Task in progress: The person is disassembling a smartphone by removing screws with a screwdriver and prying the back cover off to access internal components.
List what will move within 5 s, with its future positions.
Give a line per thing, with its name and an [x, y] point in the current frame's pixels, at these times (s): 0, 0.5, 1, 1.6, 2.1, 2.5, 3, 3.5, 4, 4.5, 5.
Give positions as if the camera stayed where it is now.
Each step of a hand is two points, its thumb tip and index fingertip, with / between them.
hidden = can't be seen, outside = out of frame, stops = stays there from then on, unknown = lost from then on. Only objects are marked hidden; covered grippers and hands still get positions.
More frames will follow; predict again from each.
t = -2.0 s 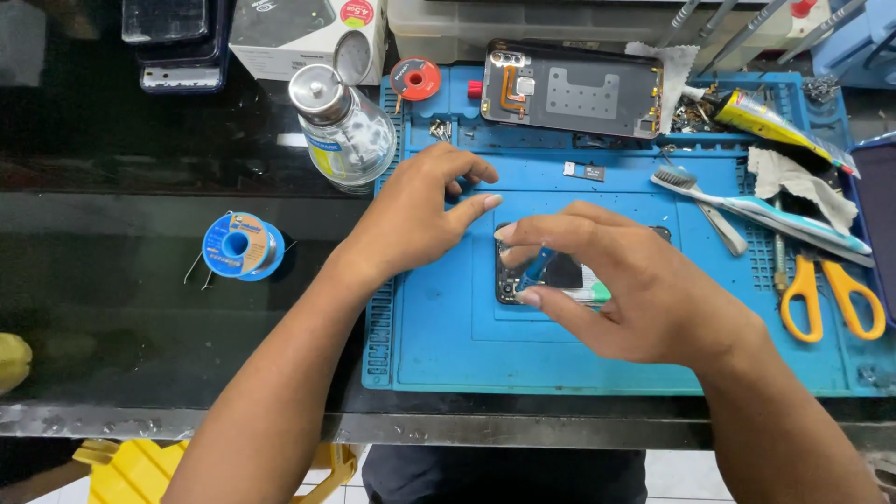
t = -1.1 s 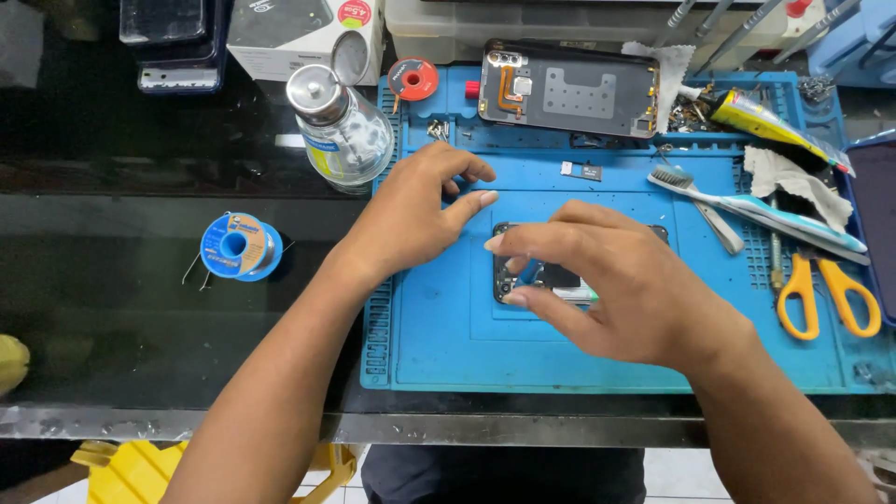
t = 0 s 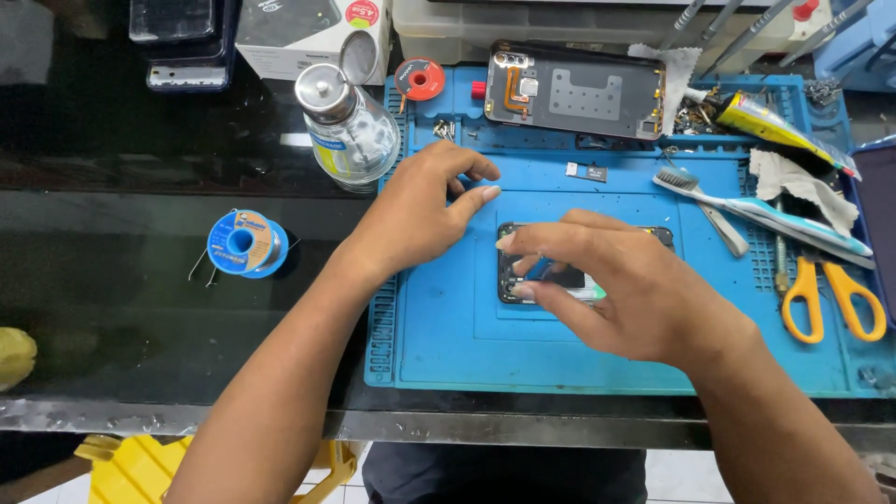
blue precision screwdriver: [538, 266] [539, 263] [604, 171] [547, 148] [555, 148] [629, 180] [655, 190] [661, 195] [667, 193] stops
left hand: [493, 191]/[498, 181] [494, 191]/[497, 180] [486, 179]/[490, 175] [477, 168]/[484, 163] [477, 168]/[484, 163] [477, 170]/[486, 167] [498, 324]/[523, 225] [501, 325]/[526, 226] [501, 325]/[529, 227] [500, 325]/[528, 229] [502, 325]/[519, 231]
right hand: [530, 293]/[510, 248] [530, 293]/[515, 240] [556, 192]/[624, 113] [513, 170]/[558, 98] [521, 171]/[566, 96] [596, 198]/[655, 123] [630, 202]/[686, 142] [638, 203]/[699, 142] [644, 198]/[706, 136] [654, 194]/[720, 134] [649, 196]/[715, 133]

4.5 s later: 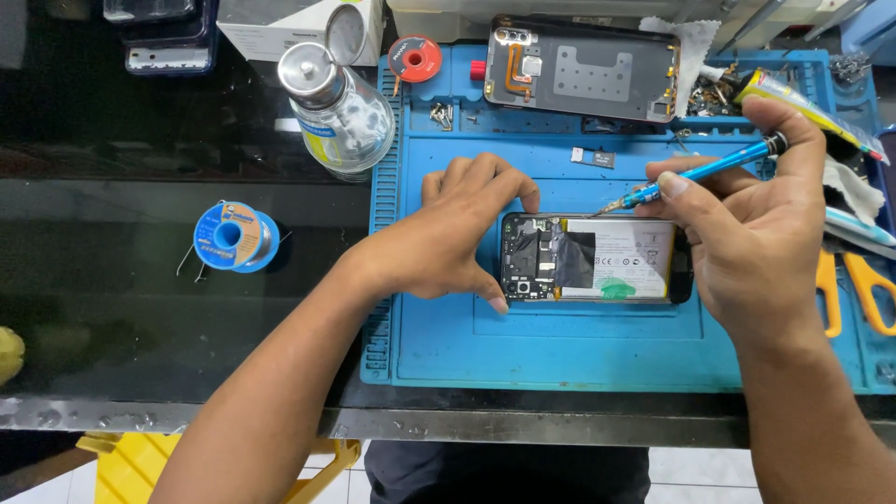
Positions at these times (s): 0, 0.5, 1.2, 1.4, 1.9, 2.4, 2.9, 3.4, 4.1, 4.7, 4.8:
blue precision screwdriver: [692, 176] [685, 179] [639, 190] [658, 187] [725, 187] [713, 199] [716, 194] [708, 184] [674, 207] [726, 208] [728, 209]
left hand: [502, 318]/[532, 218] [504, 318]/[522, 220] [545, 248]/[536, 242] [515, 220]/[512, 219] [504, 199]/[495, 223] [497, 182]/[495, 202] [494, 176]/[492, 197] [500, 210]/[492, 219] [501, 205]/[503, 214] [496, 197]/[492, 224] [495, 192]/[496, 218]
right hand: [667, 180]/[741, 114] [661, 183]/[736, 113] [604, 200]/[677, 134] [622, 194]/[702, 126] [701, 184]/[774, 126] [681, 193]/[768, 131] [684, 191]/[779, 128] [673, 184]/[766, 116] [636, 221]/[727, 119] [710, 218]/[692, 199] [715, 226]/[693, 200]

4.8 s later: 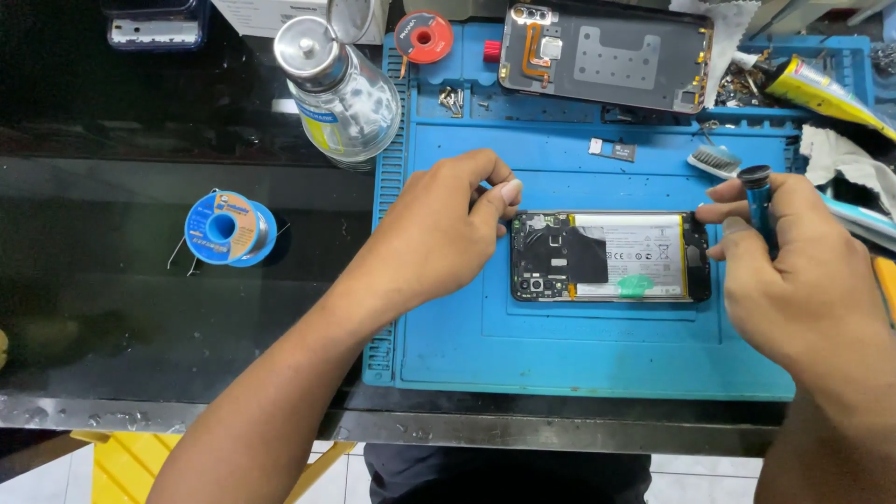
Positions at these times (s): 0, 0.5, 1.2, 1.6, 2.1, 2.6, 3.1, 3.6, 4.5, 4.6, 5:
blue precision screwdriver: [760, 210] [799, 201] [813, 200] [833, 185] [649, 202] [633, 215] [603, 232] [613, 216] [621, 208] [626, 204] [721, 194]
left hand: [512, 187]/[511, 214] [509, 172]/[509, 199] [511, 169]/[513, 198] [513, 173]/[512, 200] [512, 180]/[513, 203] [512, 179]/[513, 202] [513, 177]/[512, 199] [514, 176]/[513, 199] [544, 194]/[524, 204] [551, 202]/[528, 203] [570, 231]/[546, 219]
right hand: [745, 228]/[721, 199] [773, 214]/[756, 187] [781, 200]/[774, 173] [813, 159]/[850, 125] [620, 201]/[713, 162] [581, 230]/[673, 187] [567, 239]/[620, 226] [581, 224]/[638, 188] [582, 244]/[654, 175] [592, 241]/[662, 169] [658, 193]/[895, 136]

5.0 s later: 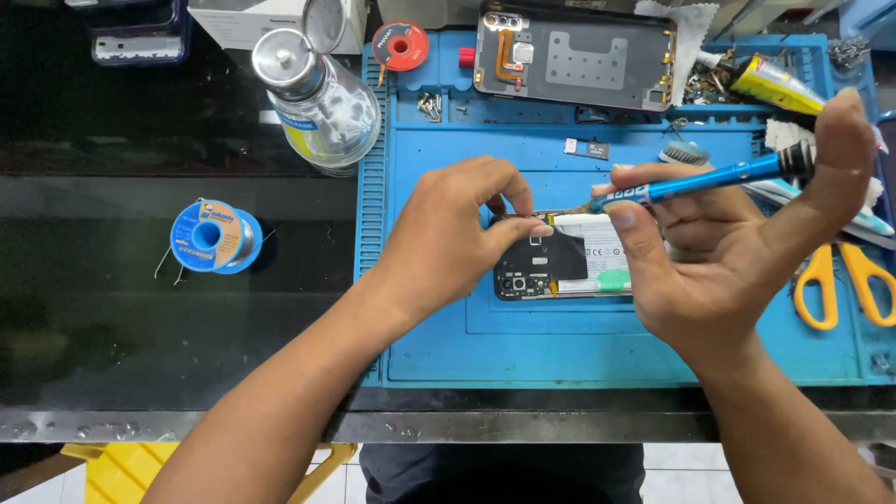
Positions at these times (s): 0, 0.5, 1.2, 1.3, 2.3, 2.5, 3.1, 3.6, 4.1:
blue precision screwdriver: [679, 186] [659, 190] [652, 196] [652, 196] [811, 214] [796, 219] [763, 222] [761, 236] [760, 242]
opened smartphone with exposed battery: [587, 255] [587, 255] [587, 255] [587, 255] [588, 247] [578, 240] stops
left hand: [544, 228]/[521, 217] [555, 236]/[526, 224] [552, 234]/[528, 225] [553, 236]/[530, 224] [529, 305]/[552, 191] [518, 299]/[541, 184] stops
right hand: [624, 188]/[823, 125] [597, 202]/[754, 129] [588, 207]/[738, 140] [587, 207]/[738, 139] [738, 216]/outside [731, 219]/[888, 159] [706, 234]/[826, 167] [700, 266]/[816, 196] [707, 261]/[817, 205]

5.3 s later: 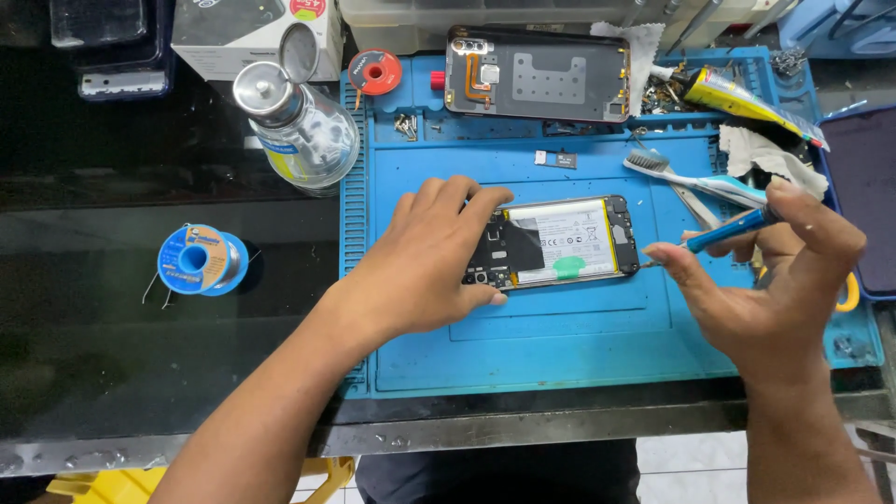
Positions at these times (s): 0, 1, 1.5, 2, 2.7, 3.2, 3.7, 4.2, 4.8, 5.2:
blue precision screwdriver: [717, 235] [712, 234] [714, 235] [713, 233] [712, 233] [711, 234] [712, 234] [706, 231] [772, 132] [699, 146]
left hand: [498, 306]/[508, 199] [500, 304]/[507, 197] [501, 306]/[508, 198] [499, 305]/[507, 198] [500, 305]/[507, 198] [500, 305]/[508, 196] [500, 305]/[507, 198] [499, 305]/[508, 198] [514, 279]/[507, 193] [465, 109]/[435, 76]
right hand: [658, 261]/[775, 203] [682, 249]/[762, 199] [690, 254]/[762, 204] [674, 254]/[777, 197] [670, 259]/[754, 203] [671, 256]/[757, 209] [665, 253]/[766, 205] [665, 248]/[754, 189] [753, 159]/[828, 54] [707, 164]/[702, 133]

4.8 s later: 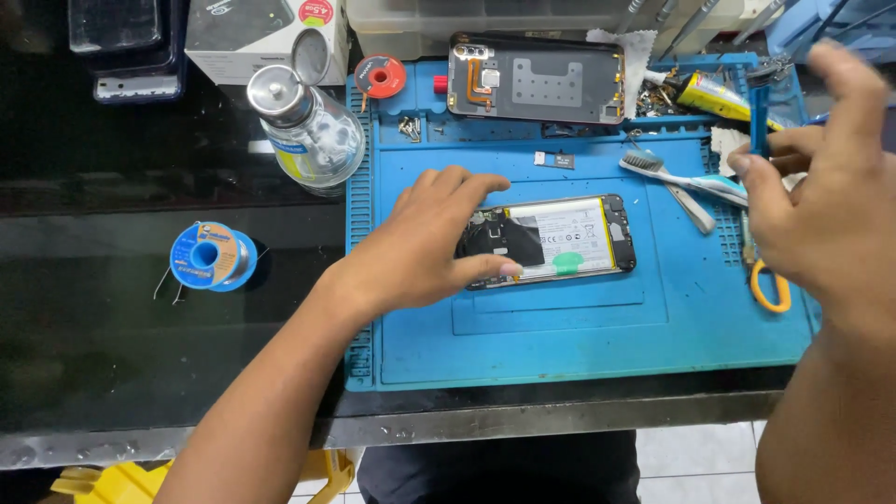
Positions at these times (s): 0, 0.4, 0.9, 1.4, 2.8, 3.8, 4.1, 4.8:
blue precision screwdriver: [759, 129] [692, 146] [683, 151] hidden hidden [687, 161] stops
opened smartphone with exposed battery: [546, 241] [546, 241] [546, 241] [546, 241] [546, 241] [551, 256] stops
phone back cover: [536, 80] [536, 80] [535, 81] [534, 80] [570, 156] [579, 156] [592, 180] [590, 191]
left hand: [515, 273]/[508, 190] [468, 110]/[439, 79] [467, 88]/[447, 60] [446, 80]/[437, 63] [488, 172]/[509, 165] [495, 166]/[511, 178] [522, 193]/[536, 199] [530, 200]/[541, 206]
right hand: [743, 157]/[811, 56] [700, 163]/[695, 135] [681, 159]/[691, 117] [642, 97]/[659, 44] [625, 160]/[629, 109] [578, 306]/[559, 209] [528, 290]/[522, 196] [523, 289]/[515, 211]

